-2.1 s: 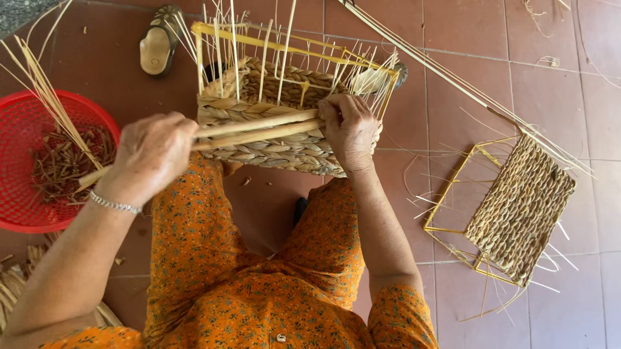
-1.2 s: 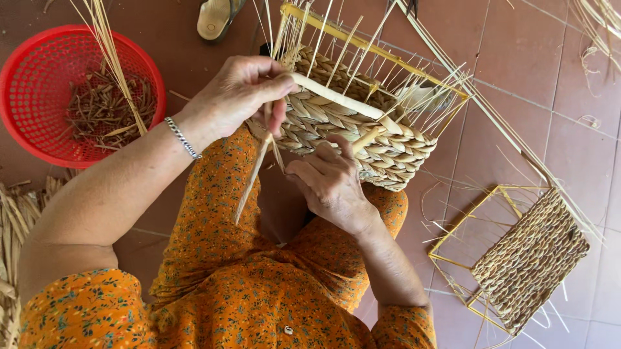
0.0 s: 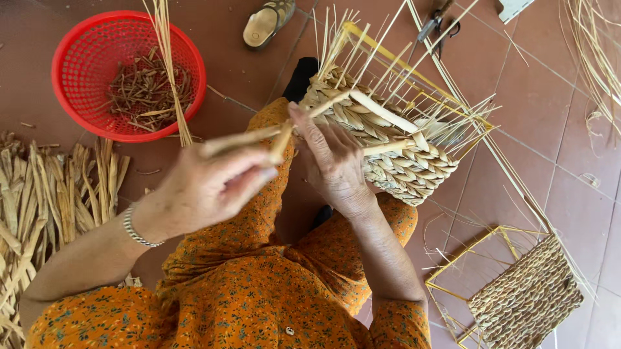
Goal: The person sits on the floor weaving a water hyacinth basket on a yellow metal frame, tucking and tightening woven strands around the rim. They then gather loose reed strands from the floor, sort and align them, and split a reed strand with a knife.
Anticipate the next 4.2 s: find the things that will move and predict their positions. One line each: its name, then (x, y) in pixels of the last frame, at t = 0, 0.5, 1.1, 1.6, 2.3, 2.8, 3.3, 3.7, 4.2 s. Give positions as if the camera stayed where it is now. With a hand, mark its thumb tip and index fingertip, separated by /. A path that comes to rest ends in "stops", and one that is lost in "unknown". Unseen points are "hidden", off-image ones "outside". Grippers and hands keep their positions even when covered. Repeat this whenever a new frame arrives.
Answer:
woven basket on yellow metal frame: (388, 126) (437, 103) (435, 101) (438, 96) (430, 100) (392, 87) (393, 97) (402, 99) (435, 102)
dried water hyacinth strand: hidden hidden hidden hidden hidden hidden (61, 147) (149, 50) (342, 62)
left hand: (270, 170)/(271, 154) (254, 110)/(261, 45) (385, 122)/(401, 99) (380, 78)/(378, 80) (258, 49)/(254, 33) (90, 177)/(93, 175) (78, 144)/(71, 147) (145, 55)/(138, 50) (432, 104)/(422, 96)
right hand: (298, 143)/(298, 108) (346, 149)/(350, 109) (471, 106)/(468, 99) (482, 103)/(483, 93) (465, 106)/(468, 105) (452, 101)/(454, 93) (451, 111)/(455, 107) (453, 113)/(469, 105) (459, 130)/(467, 130)

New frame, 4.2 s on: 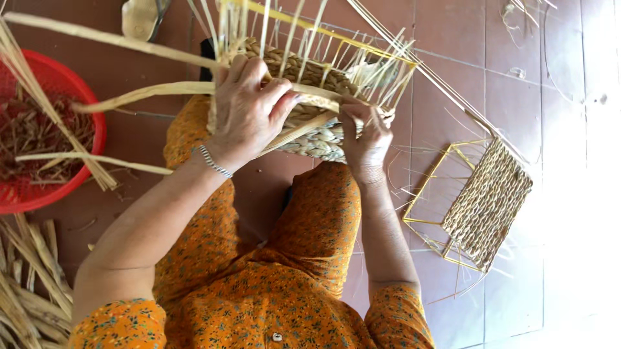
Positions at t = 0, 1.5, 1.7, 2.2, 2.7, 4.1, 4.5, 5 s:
woven basket on yellow metal frame: (306, 92) (319, 96) (316, 98) (312, 98) (313, 94) (323, 103) stops
dried water hyacinth strand: (180, 88) (192, 106) (208, 71) (246, 8) (249, 92) hidden hidden hidden
left hand: (299, 98)/(286, 93) (294, 94)/(312, 86) (334, 128)/(327, 119) (316, 90)/(313, 86) (320, 83)/(321, 75) (257, 75)/(260, 82) (264, 84)/(264, 86) (243, 95)/(238, 101)
right hand: (342, 109)/(348, 109) (336, 111)/(337, 97) (340, 98)/(343, 87) (330, 95)/(334, 92) (348, 86)/(370, 67) (402, 112)/(394, 117) (402, 107)/(393, 116) (405, 108)/(396, 113)

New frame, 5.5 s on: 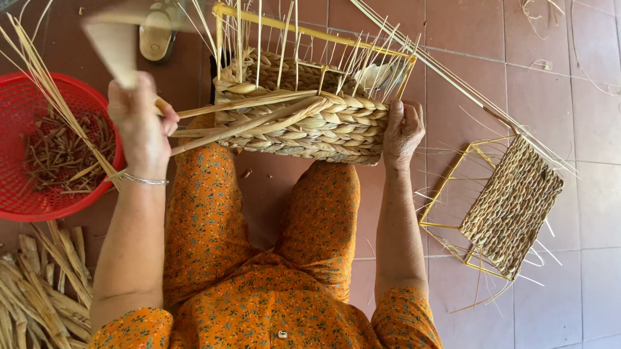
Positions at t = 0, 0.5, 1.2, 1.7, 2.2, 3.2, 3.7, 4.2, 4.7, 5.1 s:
woven basket on yellow metal frame: (306, 99) (305, 94) (306, 94) (307, 92) (306, 92) (309, 88) (306, 89) (288, 77) (266, 76) (276, 72)
left hand: (143, 76)/(145, 83) (267, 150)/(258, 134) (282, 102)/(286, 95) (287, 60)/(289, 65) (280, 107)/(297, 103) (226, 91)/(226, 87) (186, 81)/(177, 86) (13, 204)/(7, 198) (49, 247)/(38, 240) outside
right hand: (397, 100)/(393, 108) (323, 91)/(317, 82) (313, 86)/(313, 86) (313, 84)/(315, 84) (303, 75)/(302, 84) (296, 69)/(294, 76) (300, 75)/(306, 77) (311, 61)/(320, 55) (302, 53)/(305, 48) (311, 56)/(312, 53)

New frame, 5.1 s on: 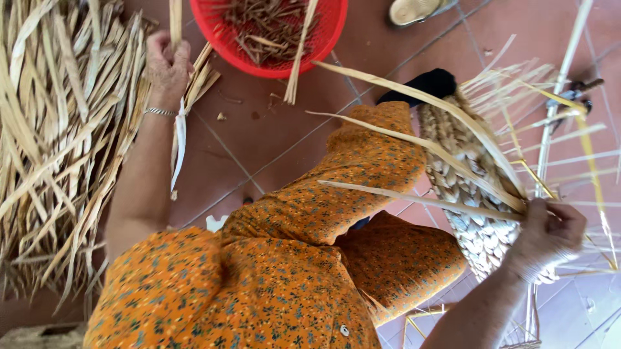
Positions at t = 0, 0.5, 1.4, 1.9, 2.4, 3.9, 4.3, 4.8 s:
woven basket on yellow metal frame: (495, 179) (529, 231) (526, 231) (513, 222) (526, 231) (531, 235) (520, 228) (519, 226)
dried water hyacinth strand: (176, 34) (402, 98) (436, 96) (445, 70) (441, 101) (383, 193) (360, 156) (350, 177)
left hand: (192, 42)/(189, 37) (469, 178)/(481, 166) (517, 216)/(519, 204) (501, 205)/(498, 202) (449, 201)/(465, 189) (502, 200)/(545, 185) (449, 152)/(448, 149) (450, 142)/(482, 154)
right hand: (538, 206)/(545, 208) (535, 237)/(539, 240) (513, 238)/(526, 248) (532, 221)/(538, 227) (541, 211)/(533, 208) (525, 211)/(522, 211) (529, 198)/(521, 213) (536, 195)/(538, 195)

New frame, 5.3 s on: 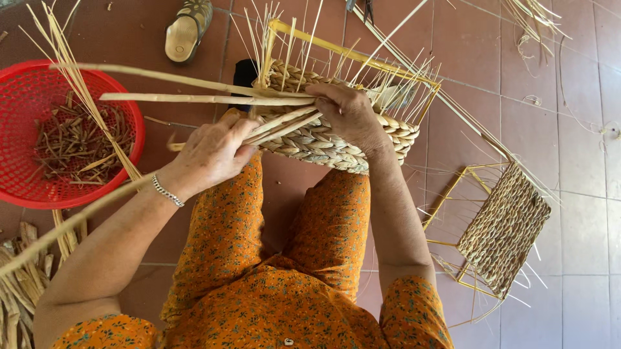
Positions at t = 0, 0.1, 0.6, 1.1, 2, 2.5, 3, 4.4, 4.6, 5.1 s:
dried water hyacinth strand: (126, 191) (128, 163) (246, 15) (232, 17) (145, 101) (155, 85) (172, 93) (216, 14) (117, 25) hidden
left hand: (253, 150)/(255, 124) (250, 133)/(256, 116) (288, 95)/(290, 89) (266, 80)/(286, 90) (259, 95)/(247, 101) (260, 95)/(262, 89) (261, 140)/(249, 119) (290, 103)/(291, 89) (265, 87)/(265, 48) (247, 77)/(239, 69)
right hand: (317, 101)/(308, 92) (314, 103)/(306, 93) (316, 97)/(319, 91) (313, 89)/(315, 86) (306, 78)/(310, 91) (273, 138)/(272, 133) (293, 96)/(286, 81) (287, 79)/(288, 78) (286, 86)/(285, 86) (308, 90)/(309, 83)

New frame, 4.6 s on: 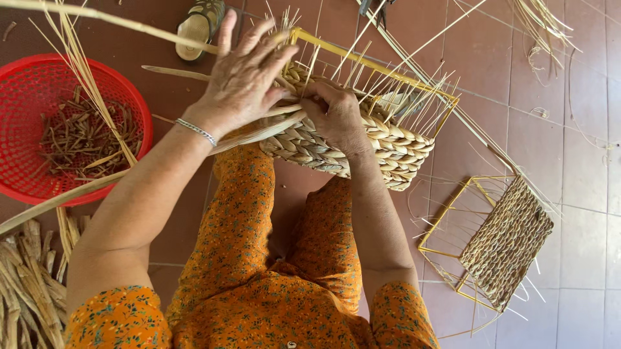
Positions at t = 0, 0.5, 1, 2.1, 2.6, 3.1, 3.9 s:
woven basket on yellow metal frame: (354, 121) (354, 120) (353, 127) (309, 116) (307, 105) (369, 103) (379, 99)
left hand: (283, 95)/(286, 56) (265, 84)/(258, 76) (266, 151)/(259, 133) (212, 66)/(213, 63) (211, 65)/(215, 63) (305, 66)/(305, 60) (342, 79)/(339, 70)
right hand: (304, 95)/(303, 95) (327, 100)/(328, 93) (413, 172)/(418, 163) (358, 179)/(397, 158) (358, 157)/(396, 131) (408, 155)/(427, 135) (447, 127)/(451, 127)

